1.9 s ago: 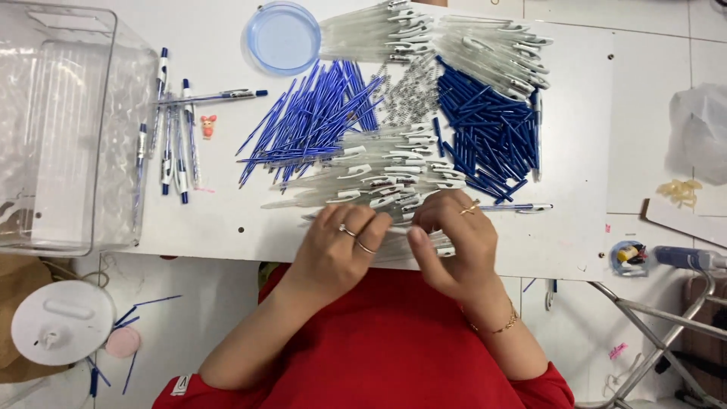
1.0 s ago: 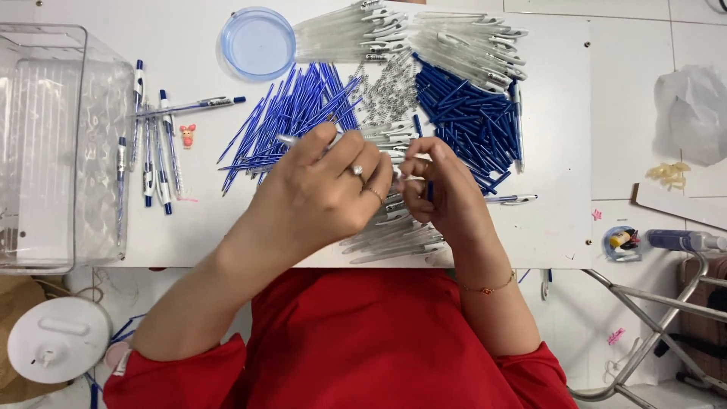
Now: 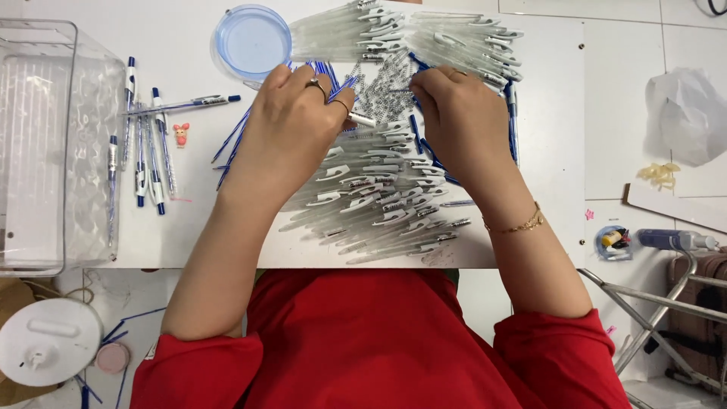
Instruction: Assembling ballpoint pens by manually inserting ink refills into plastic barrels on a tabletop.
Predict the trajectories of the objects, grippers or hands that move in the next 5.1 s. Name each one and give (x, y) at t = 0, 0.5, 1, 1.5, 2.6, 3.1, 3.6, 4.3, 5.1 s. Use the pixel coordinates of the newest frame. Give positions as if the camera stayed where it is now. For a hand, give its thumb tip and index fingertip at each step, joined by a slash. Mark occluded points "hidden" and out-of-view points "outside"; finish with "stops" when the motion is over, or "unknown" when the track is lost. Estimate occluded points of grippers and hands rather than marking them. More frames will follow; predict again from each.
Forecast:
clear pen barrel with white clip: (316, 102) (229, 149) (206, 184) (244, 184) (296, 174) hidden hidden hidden hidden
blue ink refill: (411, 91) (517, 113) (319, 116) hidden hidden hidden hidden hidden hidden
clear pen with white clip: (154, 167) (154, 167) (154, 167) (154, 167) (154, 167) (154, 167) (139, 161) (200, 181) (195, 200)
left hand: (345, 113)/(344, 90) (237, 152)/(242, 113) (219, 183)/(231, 168) (251, 182)/(262, 170) (302, 176)/(310, 168) (316, 172)/(317, 155) (172, 178)/(141, 174) (238, 207)/(233, 199) (249, 193)/(244, 189)
right hand: (421, 90)/(418, 89) (517, 116)/(515, 106) (333, 119)/(329, 103) (491, 134)/(481, 129) (487, 155)/(485, 143) (489, 155)/(487, 145) (486, 160)/(482, 148) (452, 185)/(443, 174) (423, 223)/(412, 239)

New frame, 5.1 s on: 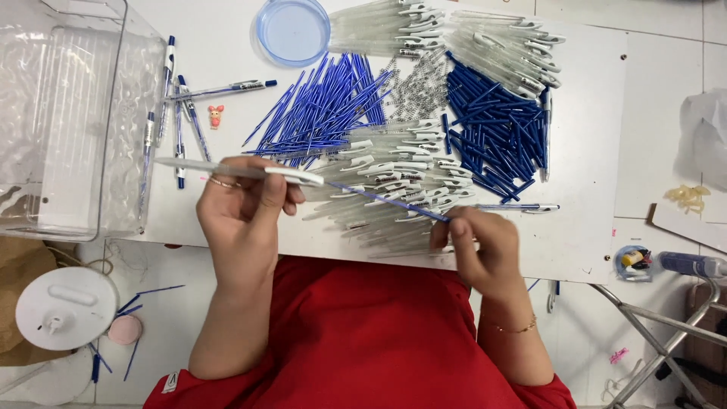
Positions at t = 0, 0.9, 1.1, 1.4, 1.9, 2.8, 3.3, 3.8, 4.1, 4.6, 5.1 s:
clear pen with white clip: (241, 172) (437, 182) (417, 175) (382, 164) (310, 163) (292, 169) (311, 171) (389, 228) (377, 216) (331, 191) (293, 182)
blue ink refill: (386, 201) (483, 143) (462, 138) (426, 136) (351, 145) (339, 144) (361, 145) (442, 218) (461, 197) (543, 124) (533, 62)
small metal spring: hidden hidden (643, 88) (643, 88) (537, 73) (424, 57) hidden hidden hidden hidden hidden
left hand: (282, 174)/(276, 170) (451, 191)/(453, 190) (429, 186)/(430, 180) (402, 180)/(401, 172) (331, 183)/(330, 172) (317, 186)/(315, 176) (337, 188)/(338, 179) (406, 254)/(407, 240) (400, 242)/(399, 229) (359, 210)/(359, 202) (323, 197)/(323, 192)
right hand: (450, 219)/(435, 236) (441, 209)/(422, 231) (432, 210)/(428, 237) (461, 192)/(452, 198) (652, 60)/(632, 58) (452, 88)/(427, 54) (478, 111)/(468, 90) (433, 224)/(402, 214) (434, 208)/(419, 214) (512, 142)/(497, 150) (514, 85)/(506, 94)

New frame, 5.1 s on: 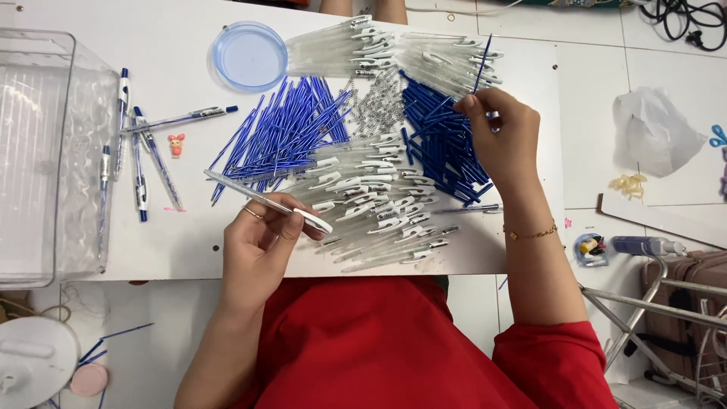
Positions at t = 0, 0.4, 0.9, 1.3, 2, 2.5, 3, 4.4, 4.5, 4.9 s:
clear pen with white clip: (269, 202) (251, 200) (235, 199) (252, 190) hidden hidden hidden hidden hidden hidden
blue ink refill: (479, 74) (328, 112) hidden hidden hidden hidden hidden hidden hidden hidden
clear pen with blue button: (159, 157) (159, 157) (159, 157) (159, 157) (159, 157) (159, 157) (156, 153) (386, 224) (384, 228) (502, 193)
left hand: (300, 214)/(299, 209) (277, 215)/(280, 211) (262, 215)/(266, 208) (286, 206)/(286, 199) (217, 196)/(206, 178) (174, 193)/(157, 195) (173, 184)/(147, 185) (355, 236)/(342, 238) (354, 239)/(338, 237) (155, 177)/(140, 177)
right hand: (465, 95)/(459, 103) (353, 117)/(351, 116) (346, 109)/(343, 76) (453, 154)/(444, 154) (488, 81)/(487, 76) (506, 66)/(503, 54) (527, 119)/(494, 111) (402, 217)/(385, 197) (407, 217)/(394, 209) (534, 174)/(512, 181)

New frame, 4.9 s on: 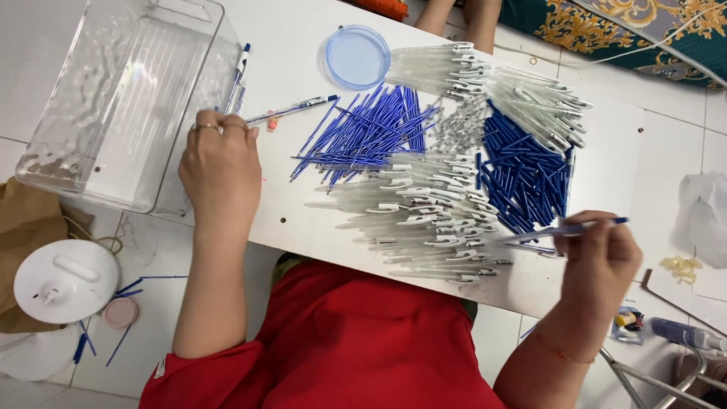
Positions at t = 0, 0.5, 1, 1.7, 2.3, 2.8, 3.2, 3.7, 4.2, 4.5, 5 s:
clear pen with blue button: (562, 229) (573, 243) (558, 177) (557, 128) (546, 108) (556, 110) (586, 179) (585, 193) stops
clear pen with white clip: (289, 110) (277, 112) (279, 138) (282, 170) (284, 178) (283, 180) (291, 191) (288, 193) (382, 226) (401, 239) (391, 177)
left hand: (253, 133)/(241, 129) (273, 119)/(271, 115) (277, 149)/(271, 142) (320, 167)/(287, 179) (331, 182)/(284, 193) (330, 184)/(282, 196) (340, 194)/(282, 211) (336, 198)/(278, 213) (423, 250)/(364, 229) (446, 268)/(388, 250) (417, 191)/(390, 183)
right hand: (599, 219)/(574, 221) (610, 226)/(584, 232) (579, 192)/(587, 186) (573, 161)/(592, 154) (559, 122)/(557, 109) (578, 129)/(581, 120) (600, 210)/(607, 207) (581, 82)/(570, 70) (444, 237)/(438, 226) (452, 266)/(433, 258) (508, 214)/(508, 233)

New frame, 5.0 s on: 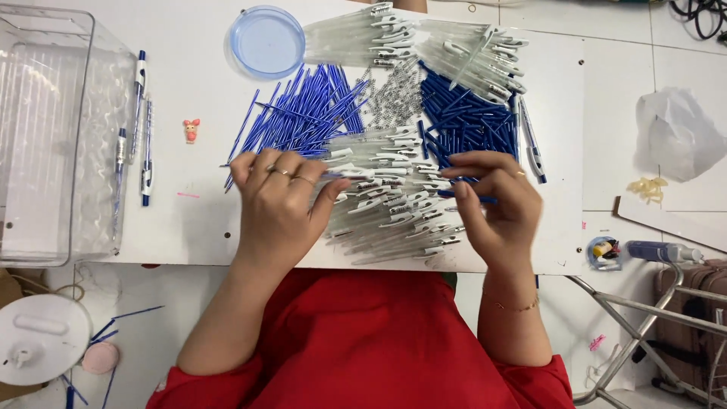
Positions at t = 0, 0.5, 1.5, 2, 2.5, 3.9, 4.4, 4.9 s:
clear pen with white clip: (316, 170) (339, 132) (290, 119) (284, 129) (281, 133) (232, 153) (224, 156) (298, 164)
blue ink refill: (409, 182) (403, 141) hidden hidden hidden (499, 106) (331, 120) hidden
left hand: (354, 176)/(324, 174) (370, 121)/(358, 131) (326, 117)/(313, 109) (319, 128)/(309, 120) (313, 136)/(301, 121) (264, 151)/(250, 144) (250, 154)/(242, 144) (315, 169)/(329, 156)
right hand: (455, 181)/(461, 199) (419, 126)/(386, 117) (461, 104)/(461, 132) (435, 100)/(472, 138) (430, 96)/(479, 136) (481, 120)/(478, 124) (341, 125)/(337, 112) (433, 117)/(430, 114)

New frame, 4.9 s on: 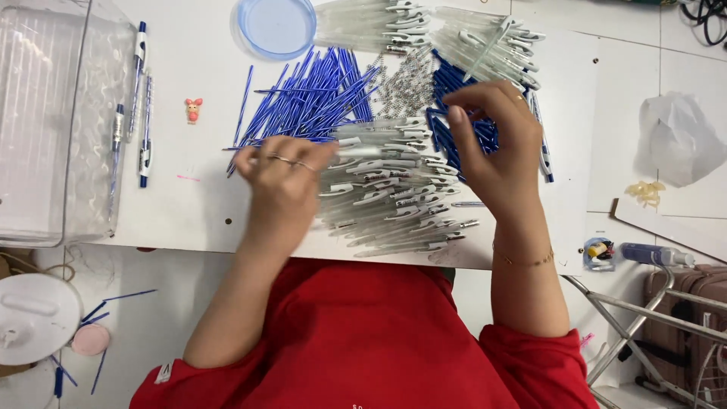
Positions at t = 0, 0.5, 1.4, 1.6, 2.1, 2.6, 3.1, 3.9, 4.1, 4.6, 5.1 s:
clear pen with white clip: (147, 133) (147, 133) (211, 121) (290, 180) (296, 191) (168, 165) (305, 152) (266, 131) (247, 120) (379, 95) (240, 148)
blue ink refill with button: hidden hidden hidden hidden hidden (418, 146) (394, 178) (404, 187) (426, 180) (445, 181) (476, 178)
left hand: (319, 157)/(334, 144) (349, 167)/(356, 157) (234, 154)/(234, 153) (328, 202)/(317, 192) (338, 209)/(339, 199) (226, 165)/(233, 162) (351, 167)/(362, 164) (309, 138)/(326, 131) (288, 125)/(308, 124) (384, 103)/(384, 110) (258, 165)/(268, 171)
right hand: (447, 108)/(444, 104) (472, 141)/(464, 137) (397, 199)/(387, 190) (351, 236)/(348, 215) (381, 227)/(378, 241) (463, 174)/(443, 203) (440, 197)/(420, 220) (416, 196)/(401, 204) (434, 191)/(419, 199) (455, 192)/(439, 198) (475, 175)/(460, 174)

